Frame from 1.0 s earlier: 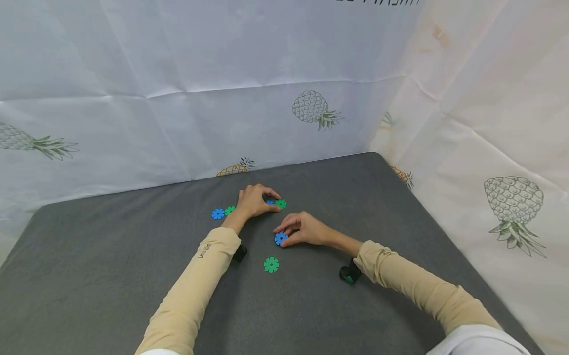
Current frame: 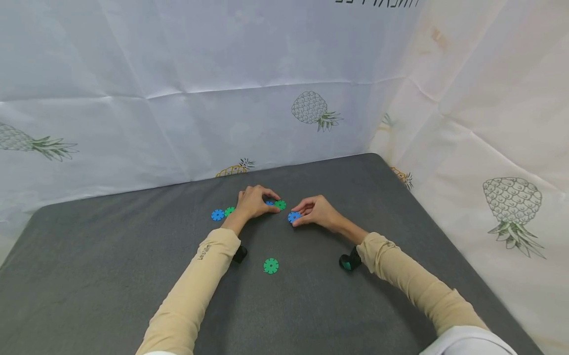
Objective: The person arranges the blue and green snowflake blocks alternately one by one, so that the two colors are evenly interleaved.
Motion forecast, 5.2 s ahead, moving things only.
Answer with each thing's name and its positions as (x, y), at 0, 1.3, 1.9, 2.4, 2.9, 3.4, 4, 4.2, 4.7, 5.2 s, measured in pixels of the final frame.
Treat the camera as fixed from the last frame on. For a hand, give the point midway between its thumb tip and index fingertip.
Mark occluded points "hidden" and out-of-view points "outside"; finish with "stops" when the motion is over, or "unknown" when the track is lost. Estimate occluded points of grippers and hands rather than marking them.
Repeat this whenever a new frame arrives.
blue snowflake block: (294, 218) (296, 201) stops
left hand: (279, 206) (280, 205) (279, 206) (279, 206) (279, 206) (279, 205) (280, 204) (282, 203) (290, 203) (291, 204)
right hand: (293, 220) (292, 203) (291, 202) (293, 203) (292, 202) (291, 202) (291, 201) (294, 197) (304, 208) (282, 256)

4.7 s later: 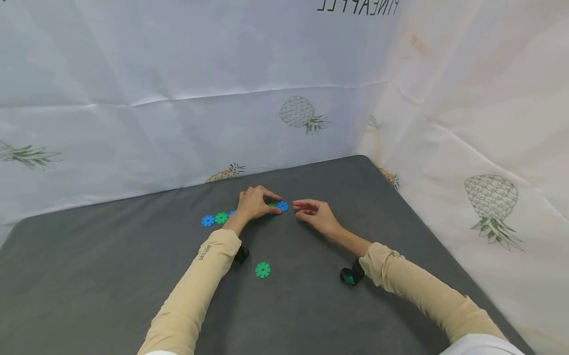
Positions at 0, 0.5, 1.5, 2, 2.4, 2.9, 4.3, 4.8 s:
green snowflake block: (262, 270) (262, 270) (266, 260) (284, 241) (293, 227) (296, 207) (293, 203) (293, 203)
right hand: (294, 210) (273, 260) (262, 263) (282, 242) (292, 228) (297, 208) (291, 203) (293, 203)

